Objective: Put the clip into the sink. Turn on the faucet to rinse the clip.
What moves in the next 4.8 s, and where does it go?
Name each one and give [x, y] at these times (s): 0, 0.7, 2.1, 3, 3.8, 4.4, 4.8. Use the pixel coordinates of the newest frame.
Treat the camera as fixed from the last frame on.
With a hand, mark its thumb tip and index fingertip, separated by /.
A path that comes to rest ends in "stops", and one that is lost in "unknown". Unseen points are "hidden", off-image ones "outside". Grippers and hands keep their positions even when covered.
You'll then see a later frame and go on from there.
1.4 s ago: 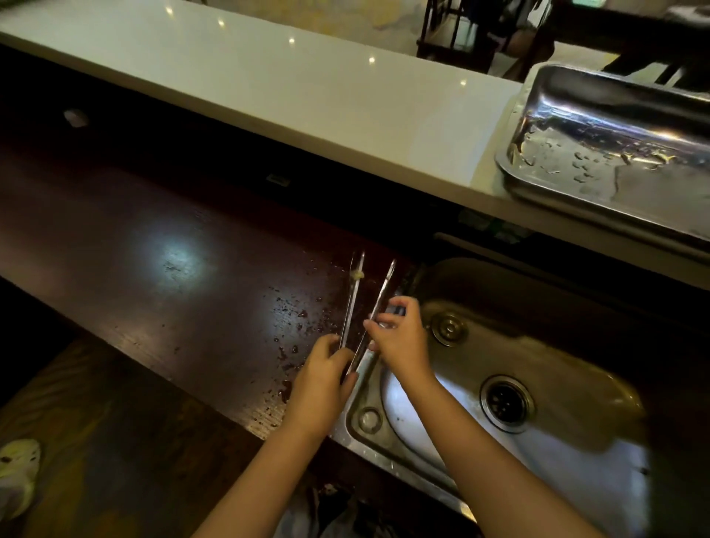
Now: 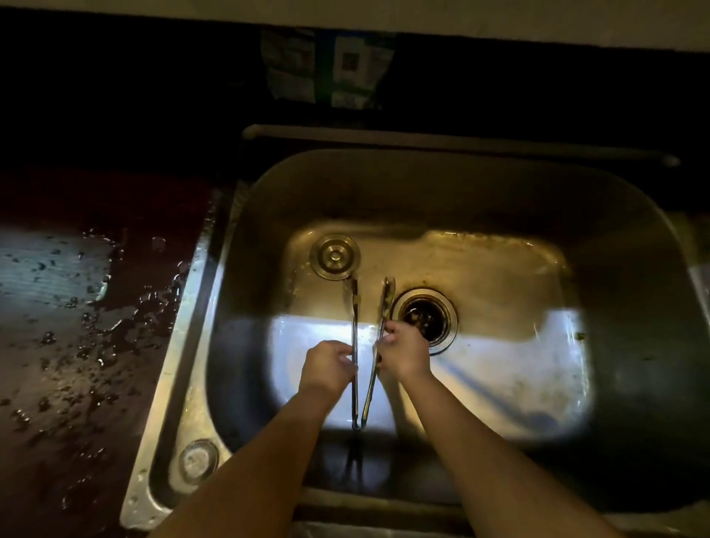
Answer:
metal tongs (clip): [365, 349] [369, 337] [369, 337] [369, 347] [437, 347] [540, 396] [573, 421]
left hand: [344, 358]/[352, 350] [441, 385]/[430, 362] [496, 447]/[482, 407] [354, 367]/[349, 352] [442, 381]/[434, 359] [566, 464]/[563, 462] [605, 479]/[604, 493]
right hand: [385, 339]/[385, 323] [468, 372]/[466, 352] [679, 457]/[707, 411] [383, 351]/[387, 334] [453, 358]/[447, 342] [581, 471]/[554, 407] [616, 488]/[586, 422]

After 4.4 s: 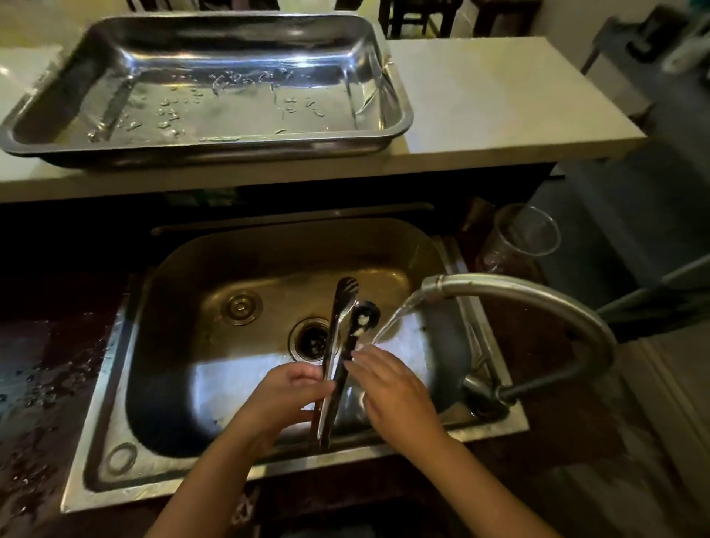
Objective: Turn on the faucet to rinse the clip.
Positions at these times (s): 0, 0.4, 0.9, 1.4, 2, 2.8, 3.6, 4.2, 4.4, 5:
metal tongs (clip): [338, 357] [358, 367] [348, 360] [376, 316] [381, 333] [368, 352] [359, 347] [367, 311] [383, 308] [365, 326]
left hand: [337, 386]/[330, 382] [353, 387]/[343, 389] [340, 381]/[331, 386] [366, 338]/[359, 342] [362, 354]/[376, 357] [350, 375]/[352, 383] [328, 374]/[337, 388] [351, 340]/[358, 348] [368, 334]/[379, 341] [351, 346]/[379, 347]
right hand: [364, 395]/[343, 361] [388, 402]/[367, 367] [404, 359]/[388, 316] [411, 341]/[384, 308] [411, 325]/[437, 314] [391, 370]/[377, 340] [420, 344]/[393, 317] [382, 401]/[340, 370] [414, 351]/[384, 311] [391, 313]/[364, 313]

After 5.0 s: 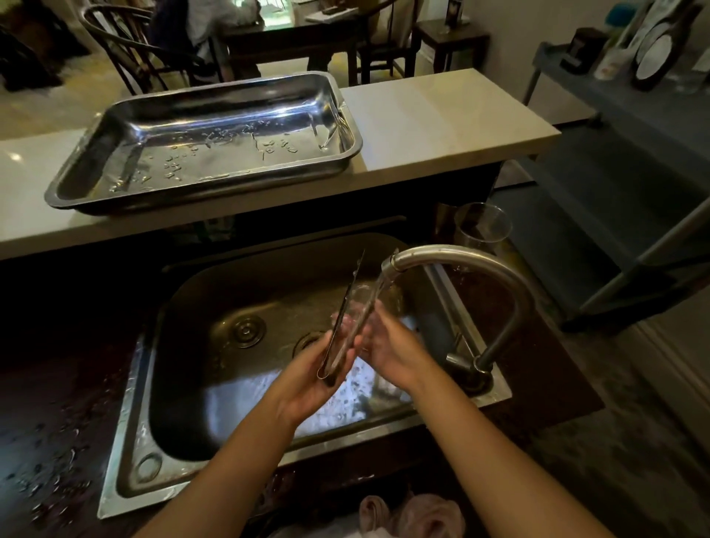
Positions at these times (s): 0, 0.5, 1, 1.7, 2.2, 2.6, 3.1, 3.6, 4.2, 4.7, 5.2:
metal tongs (clip): [351, 318] [360, 341] [352, 360] [339, 354] [344, 349] [343, 358] [355, 366] [359, 358] [365, 315] [385, 300] [356, 324]
left hand: [337, 331]/[361, 329] [358, 361]/[359, 369] [349, 381]/[354, 389] [336, 382]/[337, 387] [301, 402]/[314, 369] [333, 367]/[343, 371] [347, 385]/[353, 386] [354, 374]/[360, 373] [366, 330]/[373, 334] [375, 344]/[383, 348] [356, 336]/[359, 328]
right hand: [371, 303]/[349, 307] [348, 332]/[351, 334] [372, 300]/[380, 312] [389, 280]/[377, 294] [363, 310]/[372, 319] [368, 304]/[366, 302] [368, 296]/[377, 301] [383, 283]/[377, 287] [360, 298]/[359, 307] [388, 285]/[380, 285] [359, 306]/[352, 314]

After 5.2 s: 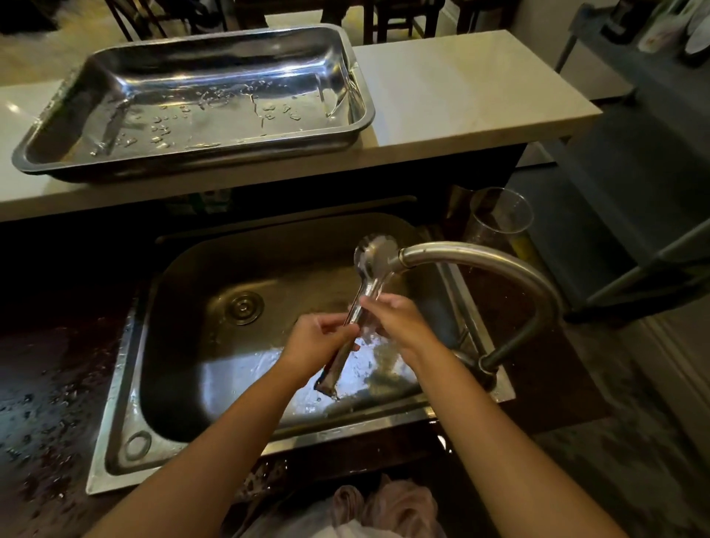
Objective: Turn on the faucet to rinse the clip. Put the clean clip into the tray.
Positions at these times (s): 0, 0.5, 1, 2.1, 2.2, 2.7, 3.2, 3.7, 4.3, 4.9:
metal tongs (clip): [356, 314] [373, 314] [360, 327] [375, 296] [371, 296] [372, 307] [369, 298] [336, 317] [295, 361] [265, 343]
left hand: [356, 327]/[359, 318] [358, 336]/[360, 313] [364, 321]/[369, 331] [361, 335]/[370, 338] [362, 331]/[371, 334] [372, 328]/[379, 336] [365, 323]/[373, 329] [316, 345]/[337, 350] [290, 360]/[290, 369] [254, 341]/[262, 328]
right hand: [361, 296]/[352, 303] [389, 292]/[394, 295] [384, 291]/[389, 279] [403, 296]/[409, 285] [403, 319]/[407, 301] [417, 355]/[434, 323] [411, 370]/[420, 345] [346, 310]/[341, 315] [295, 349]/[300, 363] [265, 341]/[268, 319]

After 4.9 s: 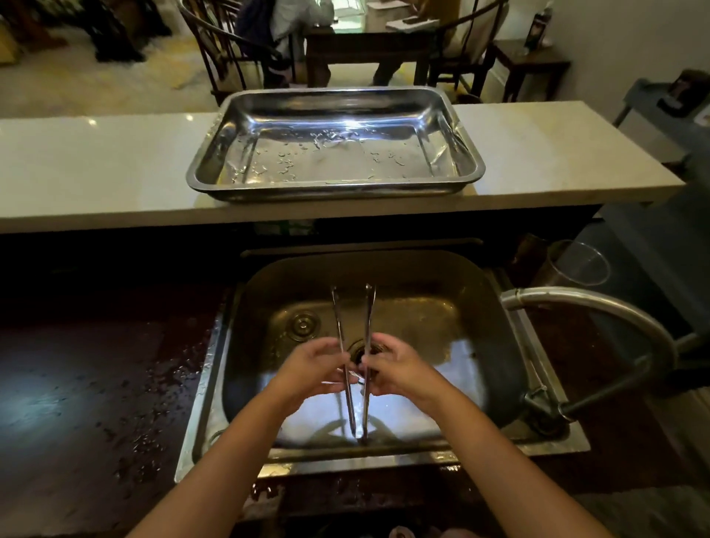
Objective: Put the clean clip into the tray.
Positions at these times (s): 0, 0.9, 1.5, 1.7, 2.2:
metal tongs (clip): [355, 361] [329, 52] [339, 141] [342, 145] [343, 149]
left hand: [348, 357]/[350, 346] [319, 69]/[320, 32] [334, 146]/[333, 139] [337, 151]/[338, 139] [336, 153]/[338, 152]
right hand: [358, 359]/[358, 338] [338, 75]/outside [344, 142]/[350, 114] [350, 150]/[349, 134] [350, 154]/[352, 145]

